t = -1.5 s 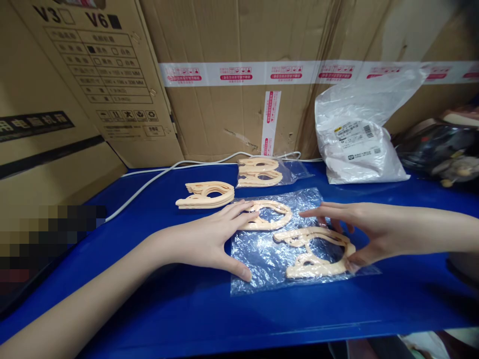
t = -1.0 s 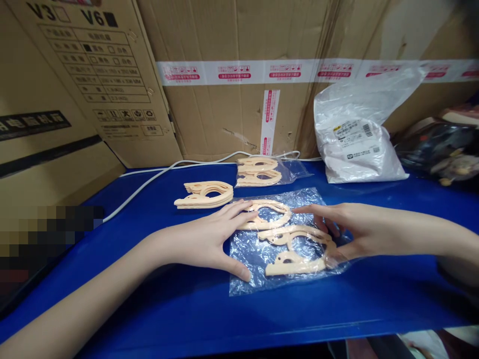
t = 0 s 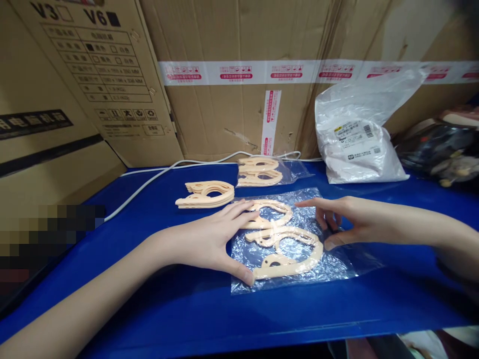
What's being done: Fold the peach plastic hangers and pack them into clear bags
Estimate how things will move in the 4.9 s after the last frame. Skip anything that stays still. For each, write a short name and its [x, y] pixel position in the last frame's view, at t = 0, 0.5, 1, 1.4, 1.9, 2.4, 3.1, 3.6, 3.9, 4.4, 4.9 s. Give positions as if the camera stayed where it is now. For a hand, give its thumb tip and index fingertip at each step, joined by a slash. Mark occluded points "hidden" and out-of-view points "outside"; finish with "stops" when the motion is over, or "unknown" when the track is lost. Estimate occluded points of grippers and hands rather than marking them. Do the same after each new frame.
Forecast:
peach folded plastic hanger: [287, 252] [285, 253] [287, 253] [285, 252] [284, 252] [278, 248] [273, 247] [270, 248] stops
right hand: [325, 247]/[293, 207] [321, 250]/[289, 210] [322, 251]/[289, 208] [320, 248]/[291, 205] [318, 249]/[289, 209] [308, 252]/[281, 213] [307, 246]/[281, 217] [307, 249]/[278, 222] [306, 251]/[277, 219] [308, 238]/[282, 209] [311, 232]/[284, 210]

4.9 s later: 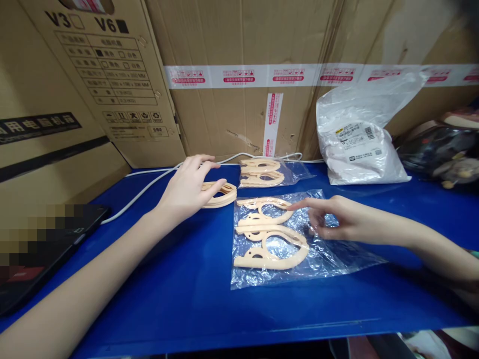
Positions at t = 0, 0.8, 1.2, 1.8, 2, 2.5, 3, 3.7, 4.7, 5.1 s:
peach folded plastic hanger: [214, 191] [214, 190] [220, 188] [241, 215] [241, 214] [257, 223] [269, 229] [280, 210] [316, 188] [355, 199]
left hand: [226, 181]/[221, 168] [232, 199]/[219, 183] [240, 203]/[226, 178] [261, 238]/[253, 205] [260, 236]/[251, 204] [278, 254]/[268, 204] [281, 262]/[276, 201] [271, 239]/[267, 190] [257, 216]/[254, 177] [264, 223]/[262, 182]
right hand: [313, 232]/[286, 210] [315, 224]/[289, 210] [314, 223]/[289, 209] [306, 221]/[287, 203] [308, 206]/[290, 191] [301, 237]/[283, 225] [298, 233]/[292, 229] [308, 203]/[298, 192] [314, 207]/[307, 164] [350, 208]/[336, 176]

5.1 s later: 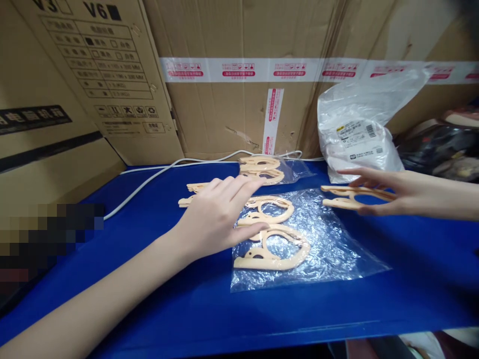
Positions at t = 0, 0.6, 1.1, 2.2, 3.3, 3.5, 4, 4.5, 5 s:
peach folded plastic hanger: [359, 198] [367, 205] [360, 211] [301, 213] [263, 209] stops
peach folded plastic hanger: [198, 192] [198, 192] [198, 192] [198, 192] [198, 192] [198, 192] [198, 192] [204, 194] [206, 185]
left hand: [266, 223]/[264, 181] [237, 181]/[297, 247] [246, 201]/[266, 192] [230, 201]/[246, 199] [233, 196]/[245, 198] [233, 193]/[243, 188] [198, 219]/[198, 169] [202, 209]/[205, 169] [207, 200]/[208, 165]
right hand: [354, 207]/[339, 175] [366, 216]/[340, 187] [363, 221]/[335, 188] [318, 232]/[298, 189] [289, 217]/[280, 187] [293, 214]/[285, 185] [323, 180]/[320, 160] [319, 187]/[313, 169] [318, 186]/[311, 171]

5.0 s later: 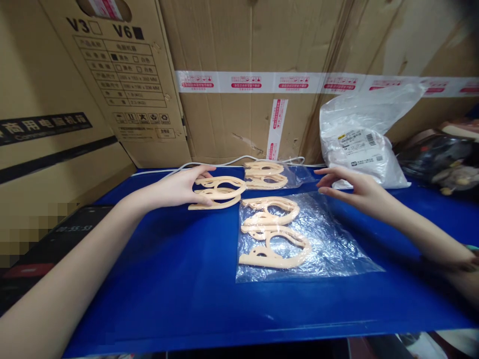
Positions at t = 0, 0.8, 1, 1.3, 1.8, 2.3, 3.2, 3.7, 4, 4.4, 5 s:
peach folded plastic hanger: [219, 187] [281, 212] [281, 211] [280, 213] [279, 214] [297, 209] [315, 238] [319, 242] [312, 244] [303, 242] [298, 246]
left hand: [217, 202]/[216, 169] [273, 239]/[272, 186] [272, 236]/[273, 189] [274, 240]/[276, 188] [276, 241]/[278, 188] [284, 254]/[278, 189] [251, 256]/[263, 213] [249, 256]/[262, 212] [247, 256]/[261, 213] [243, 269]/[261, 214] [245, 265]/[261, 214]
right hand: [320, 190]/[313, 177] [297, 201]/[287, 185] [298, 201]/[287, 187] [297, 202]/[286, 191] [294, 216]/[283, 192] [300, 228]/[283, 187] [329, 256]/[294, 214] [344, 253]/[307, 210] [338, 254]/[301, 207] [330, 252]/[294, 209] [334, 255]/[299, 215]

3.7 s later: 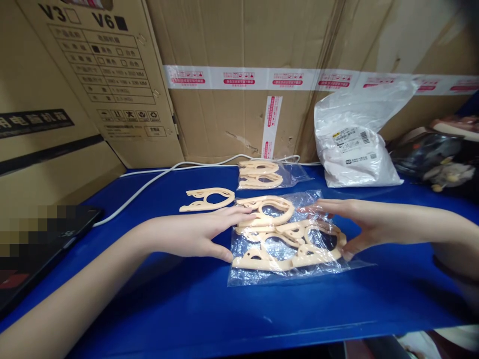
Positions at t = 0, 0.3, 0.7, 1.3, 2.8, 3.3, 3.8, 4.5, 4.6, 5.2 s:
peach folded plastic hanger: [314, 243] [307, 245] [297, 244] [292, 248] [272, 251] stops
peach folded plastic hanger: [208, 199] [208, 199] [208, 199] [208, 199] [208, 199] [209, 198] [211, 194] [262, 210] [265, 213] [277, 222]
left hand: [240, 261]/[256, 213] [239, 261]/[255, 214] [234, 275]/[254, 216] [237, 270]/[254, 215] [229, 243]/[241, 196] [213, 211]/[206, 183] [219, 204]/[211, 183] [261, 231]/[261, 191] [263, 237]/[263, 195] [272, 252]/[279, 202]
right hand: [339, 254]/[302, 209] [334, 256]/[296, 207] [326, 254]/[289, 209] [329, 257]/[294, 215] [310, 231]/[289, 211] unknown

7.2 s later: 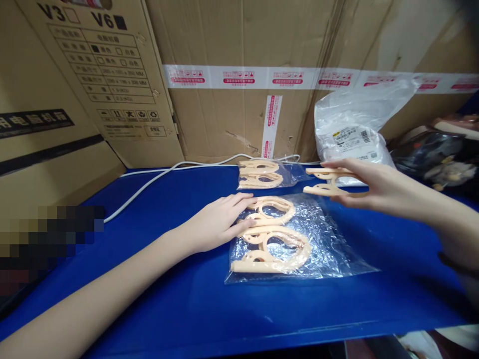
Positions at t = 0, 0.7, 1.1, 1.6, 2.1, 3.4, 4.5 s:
peach folded plastic hanger: [338, 182] [326, 206] [325, 207] [326, 210] [327, 209] [318, 221] [312, 226]
clear plastic bag: [292, 240] [292, 240] [291, 240] [290, 241] [289, 241] [287, 241] [282, 240]
right hand: [334, 195]/[322, 169] [325, 222]/[308, 189] [327, 223]/[307, 191] [329, 225]/[309, 193] [329, 223]/[308, 192] [328, 241]/[297, 204] [319, 241]/[294, 212]

